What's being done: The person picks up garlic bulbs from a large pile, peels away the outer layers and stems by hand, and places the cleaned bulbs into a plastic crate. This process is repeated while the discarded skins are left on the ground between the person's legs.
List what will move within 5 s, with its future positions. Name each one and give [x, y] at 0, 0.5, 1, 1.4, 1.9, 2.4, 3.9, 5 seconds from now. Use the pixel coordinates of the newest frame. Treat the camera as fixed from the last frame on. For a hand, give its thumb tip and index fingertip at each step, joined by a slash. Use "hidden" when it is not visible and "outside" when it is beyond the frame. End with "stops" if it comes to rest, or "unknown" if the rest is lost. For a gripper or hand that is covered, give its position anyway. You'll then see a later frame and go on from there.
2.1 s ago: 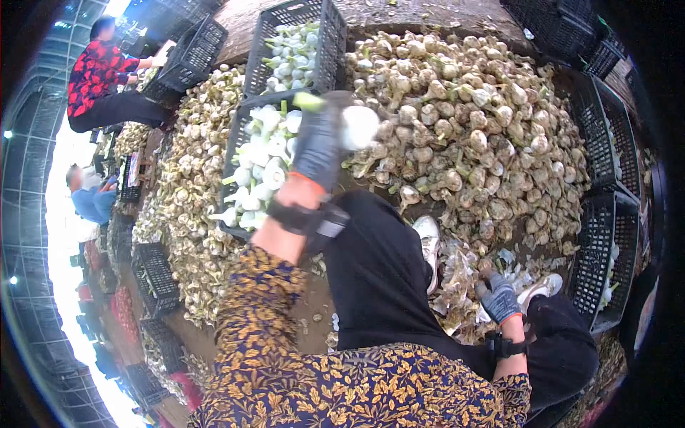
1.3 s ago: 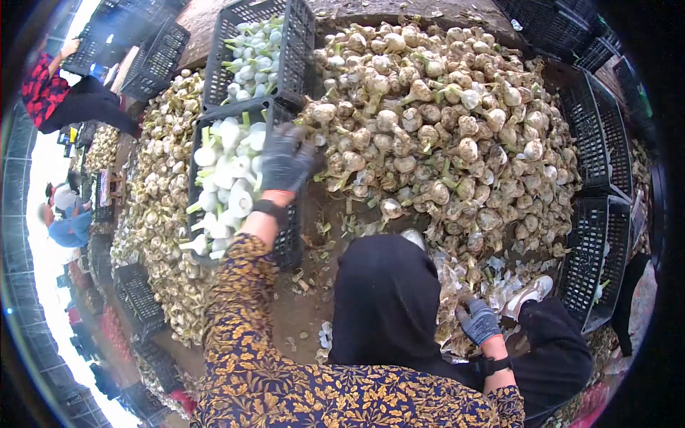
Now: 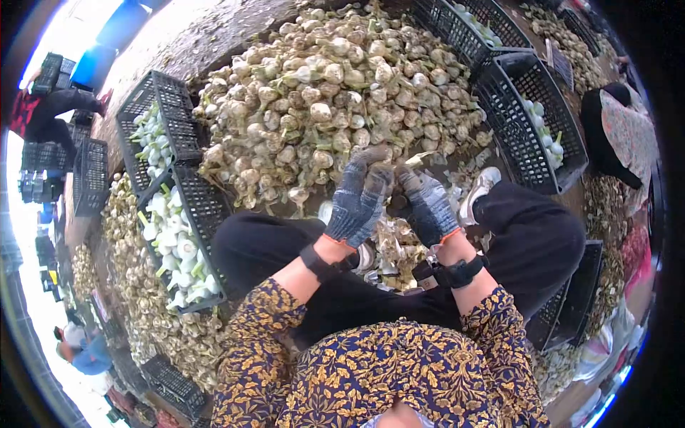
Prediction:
garlic bulb with green stem: [385, 171] [381, 180] [379, 182] [385, 184] [379, 189] [357, 182] [369, 187] [371, 199]
left hand: [388, 176]/[385, 156] [371, 176]/[369, 166] [390, 186]/[372, 161] [372, 173]/[381, 173] [373, 176]/[376, 170] [341, 164]/[355, 162] [347, 171]/[350, 173] [364, 186]/[364, 169]
right hand: [394, 180]/[392, 185] [398, 203]/[390, 187] [401, 187]/[400, 184] [405, 190]/[403, 184] [405, 183]/[403, 184] [403, 220]/[411, 206] [417, 188]/[414, 190] [385, 206]/[389, 203]

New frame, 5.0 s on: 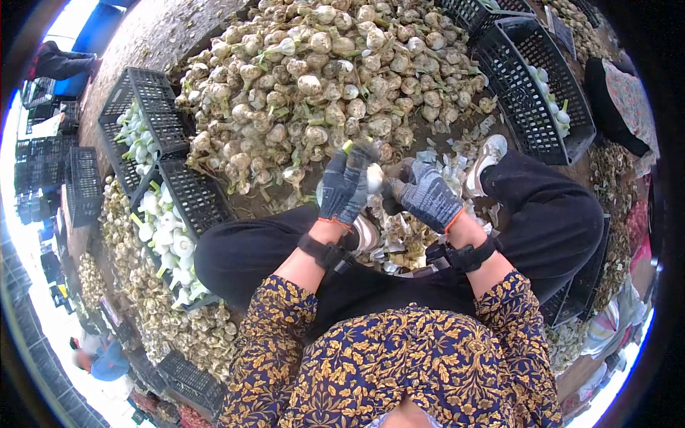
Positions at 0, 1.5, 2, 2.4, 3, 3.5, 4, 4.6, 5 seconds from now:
garlic bulb with green stem: [371, 178] [355, 164] [231, 158] [149, 194] hidden hidden hidden hidden hidden
garlic bulb with thin green stem: hidden hidden hidden hidden hidden [312, 116] [393, 169] [395, 169] [397, 162]
left hand: [362, 164]/[362, 145] [323, 140]/[345, 143] [209, 142]/[222, 140] [131, 190]/[139, 184] [281, 111]/[270, 92] [315, 106]/[308, 108] [389, 159]/[384, 138] [393, 160]/[395, 151] [381, 165]/[384, 149]
right hand: [387, 185]/[391, 180] [421, 162]/[419, 157] [404, 197]/[404, 180] [405, 214]/[403, 199] [391, 211]/[392, 201] [378, 174]/[383, 154] [403, 171]/[408, 171] [403, 182]/[400, 174] [408, 184]/[410, 172]

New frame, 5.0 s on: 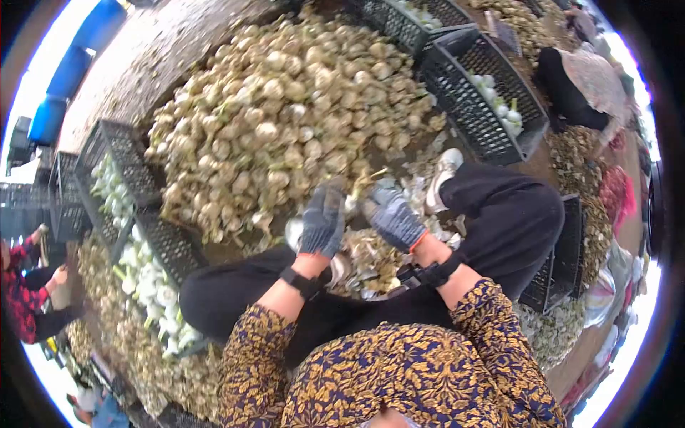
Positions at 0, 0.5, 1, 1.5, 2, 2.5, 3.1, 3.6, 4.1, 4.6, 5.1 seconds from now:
garlic bulb with thin green stem: [351, 195] [349, 197] [344, 205] [344, 193] [332, 194] [335, 205] [334, 201] [338, 211] [339, 212] [336, 207] [325, 203]
left hand: [337, 200]/[338, 185] [333, 196]/[336, 182] [327, 184]/[344, 190] [349, 192]/[345, 179] [324, 186]/[328, 178] [328, 183]/[341, 176] [318, 186]/[321, 179] [326, 188]/[332, 186] [329, 188]/[333, 183] [328, 185]/[329, 184] [301, 182]/[316, 178]
right hand: [365, 213]/[365, 202] [359, 199]/[355, 200] [361, 204]/[365, 194] [373, 199]/[370, 191] [386, 191]/[386, 183] [345, 206]/[347, 189] [374, 192]/[372, 192] [345, 201]/[343, 205] [352, 202]/[341, 208] [350, 209]/[350, 205] [364, 207]/[367, 206]

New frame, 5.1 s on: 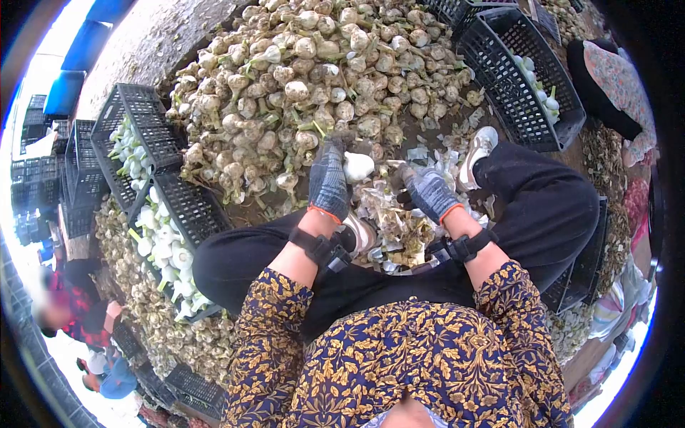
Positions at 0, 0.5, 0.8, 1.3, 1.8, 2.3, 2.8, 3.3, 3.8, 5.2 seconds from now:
left hand: [333, 142]/[349, 139] [349, 149]/[334, 144] [334, 148]/[337, 156] [328, 150]/[345, 159] [350, 152]/[351, 150] [357, 165]/[354, 146] [357, 162]/[348, 148] [344, 149]/[351, 150] [350, 147]/[361, 145] [362, 161]/[365, 152]
right hand: [398, 175]/[401, 175] [367, 171]/[372, 169] [367, 180]/[372, 170] [372, 186]/[374, 178] [373, 179]/[379, 162] [375, 173]/[375, 172] [376, 169]/[371, 177] [383, 173]/[384, 170] [382, 163]/[369, 174] [382, 181]/[373, 178]

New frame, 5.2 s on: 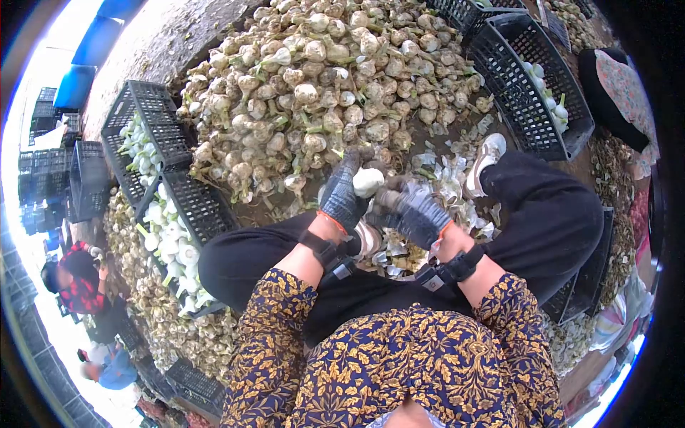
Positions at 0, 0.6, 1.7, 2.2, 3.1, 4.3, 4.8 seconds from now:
garlic bulb with thin green stem: [367, 182] [302, 170] hidden hidden hidden hidden hidden
garlic bulb with thick green stem: hidden hidden hidden [369, 159] [401, 186] [415, 179] [406, 199]
left hand: [367, 167]/[370, 158] [273, 158]/[290, 155] [303, 114]/[300, 96] [354, 144]/[350, 130] [385, 172]/[383, 159] [405, 179]/[414, 177] [400, 179]/[402, 171]
right hand: [386, 188]/[377, 185] [362, 216]/[360, 206] [383, 209]/[385, 204] [387, 170]/[386, 160] [421, 184]/[419, 181] [428, 180]/[421, 172] [428, 189]/[428, 177]

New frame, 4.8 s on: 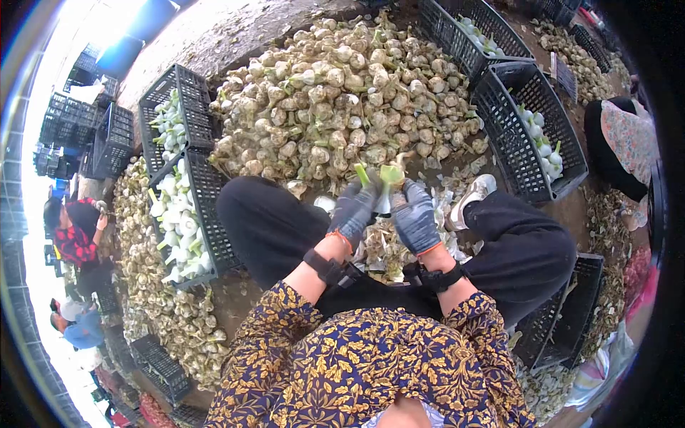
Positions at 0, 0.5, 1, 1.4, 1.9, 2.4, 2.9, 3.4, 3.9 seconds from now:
garlic bulb with thick green stem: [379, 197] [362, 184] [371, 207] [376, 213] [382, 201] [368, 185] [167, 104] hidden hidden
left hand: [375, 179]/[380, 177] [351, 168]/[366, 169] [359, 184]/[368, 183] [375, 190]/[384, 189] [375, 177]/[382, 174] [357, 167]/[366, 166] [160, 110]/[178, 100] [324, 101]/[309, 86] [348, 100]/[339, 102]
right hand: [397, 189]/[400, 182] [444, 175]/[432, 169] [385, 201]/[385, 204] [386, 213]/[386, 211] [406, 197]/[408, 191] [433, 174]/[434, 165] [384, 210]/[384, 200] [381, 212]/[380, 202] [384, 198]/[387, 189]

